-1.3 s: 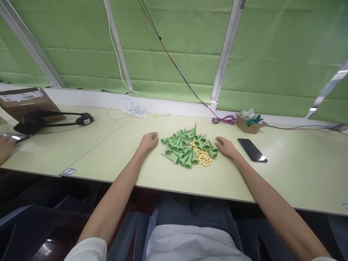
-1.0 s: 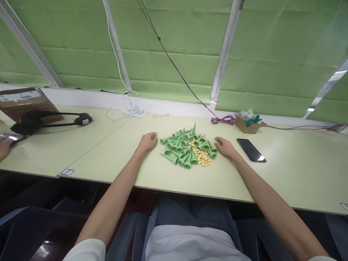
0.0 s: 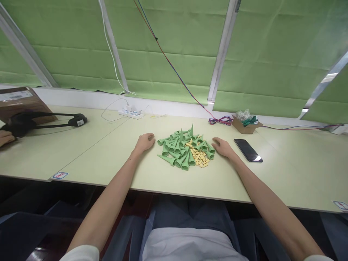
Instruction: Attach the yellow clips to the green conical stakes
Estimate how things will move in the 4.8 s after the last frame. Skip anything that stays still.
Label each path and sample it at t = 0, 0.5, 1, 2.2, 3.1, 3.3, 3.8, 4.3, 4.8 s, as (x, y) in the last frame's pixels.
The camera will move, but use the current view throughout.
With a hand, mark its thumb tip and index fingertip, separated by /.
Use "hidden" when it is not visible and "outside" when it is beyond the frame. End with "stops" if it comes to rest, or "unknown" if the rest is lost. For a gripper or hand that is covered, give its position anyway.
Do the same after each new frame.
green conical stake: hidden hidden (183, 134) (178, 128) (180, 129) stops
yellow clip: hidden hidden hidden (191, 143) (192, 141) (192, 139) stops
left hand: (154, 139)/(155, 136) (170, 130)/(170, 132) (184, 136)/(183, 135) (181, 129)/(179, 131) (183, 131)/(180, 133) stops
right hand: (213, 143)/(212, 139) (213, 143)/(212, 139) (213, 143)/(212, 139) (190, 144)/(190, 144) (192, 140)/(193, 141) (192, 140)/(192, 140) (193, 138)/(194, 138) stops

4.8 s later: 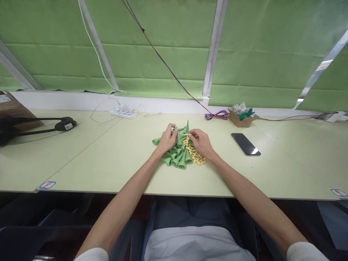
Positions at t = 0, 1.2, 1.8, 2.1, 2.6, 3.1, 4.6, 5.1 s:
green conical stake: (175, 128) (176, 128) (176, 128) (178, 128) (181, 132) (182, 133) (182, 133) (185, 136)
left hand: (179, 129)/(177, 131) (180, 129)/(178, 130) (181, 130)/(179, 131) (182, 131)/(180, 132) (177, 126)/(184, 130) (182, 129)/(182, 141) (179, 126)/(184, 145) (186, 131)/(181, 141)

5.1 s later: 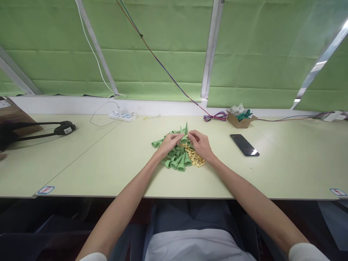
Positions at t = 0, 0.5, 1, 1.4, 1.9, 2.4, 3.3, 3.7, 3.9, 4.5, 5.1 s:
left hand: (185, 134)/(180, 144) (187, 139)/(184, 138) (183, 133)/(182, 139) (186, 136)/(179, 144) (187, 140)/(185, 138) (185, 137)/(184, 131) (186, 134)/(183, 138) (188, 137)/(184, 137) (188, 137)/(185, 136) (187, 139)/(189, 136) (183, 129)/(185, 135)
right hand: (189, 135)/(187, 137) (189, 135)/(188, 139) (192, 131)/(192, 134) (189, 134)/(187, 136) (189, 134)/(189, 138) (191, 131)/(191, 135) (189, 134)/(187, 136) (188, 134)/(188, 137) (188, 134)/(189, 137) (188, 134)/(191, 139) (193, 130)/(194, 133)

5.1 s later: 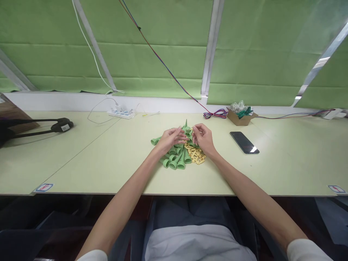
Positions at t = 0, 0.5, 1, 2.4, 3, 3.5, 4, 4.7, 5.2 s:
green conical stake: (188, 130) (186, 140) (184, 139) (186, 132) (183, 133) (183, 133) (185, 131) (188, 131) (187, 139)
yellow clip: (192, 130) (187, 132) (187, 133) (190, 133) (186, 133) (186, 136) (188, 136) (193, 131) (189, 132)
left hand: (183, 127)/(185, 133) (186, 133)/(188, 136) (185, 131)/(185, 134) (186, 136)/(186, 129) (187, 131)/(188, 134) (187, 134)/(187, 135) (188, 137)/(187, 135) (187, 131)/(186, 129) (188, 132)/(184, 132)
right hand: (193, 127)/(193, 131) (189, 131)/(188, 132) (189, 132)/(188, 135) (189, 129)/(194, 138) (188, 134)/(188, 138) (189, 134)/(190, 140) (189, 133)/(192, 140) (193, 126)/(196, 134) (190, 130)/(190, 134)

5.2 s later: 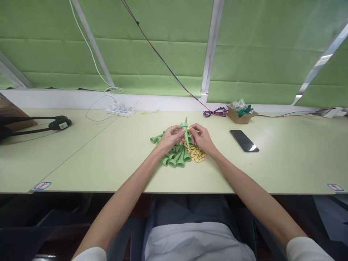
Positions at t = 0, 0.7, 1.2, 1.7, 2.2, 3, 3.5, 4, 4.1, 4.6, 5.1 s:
green conical stake: (186, 137) (186, 129) (189, 131) (189, 128) (183, 131) (185, 129) (187, 130) (186, 130) (187, 132) (188, 141) (185, 131)
left hand: (188, 130)/(184, 130) (190, 134)/(188, 129) (189, 136)/(191, 128) (188, 131)/(187, 125) (186, 127)/(185, 133) (187, 130)/(181, 136) (187, 134)/(187, 135) (183, 124)/(183, 135) (185, 125)/(184, 136) (190, 131)/(183, 139) (189, 136)/(187, 138)
right hand: (190, 128)/(190, 132) (190, 128)/(192, 136) (189, 131)/(197, 135) (193, 124)/(196, 133) (189, 132)/(189, 137) (188, 130)/(190, 138) (186, 129)/(192, 136) (191, 127)/(194, 135) (191, 128)/(192, 135) stops

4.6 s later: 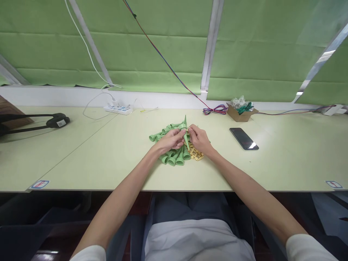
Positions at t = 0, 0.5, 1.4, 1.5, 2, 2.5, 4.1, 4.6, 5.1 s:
green conical stake: (186, 139) (184, 129) (183, 130) (183, 131) (183, 133) (185, 130) (187, 137) (187, 128) (190, 127)
left hand: (189, 129)/(182, 137) (188, 134)/(185, 136) (182, 123)/(182, 131) (183, 125)/(184, 132) (186, 128)/(184, 134) (187, 131)/(181, 136) (190, 131)/(184, 137) (189, 133)/(185, 137) (188, 132)/(188, 130)
right hand: (189, 128)/(191, 135) (189, 128)/(192, 136) (189, 128)/(189, 134) (188, 128)/(188, 134) (188, 130)/(192, 136) (186, 126)/(192, 136) (190, 128)/(192, 135) (189, 123)/(193, 134) (191, 121)/(195, 132)

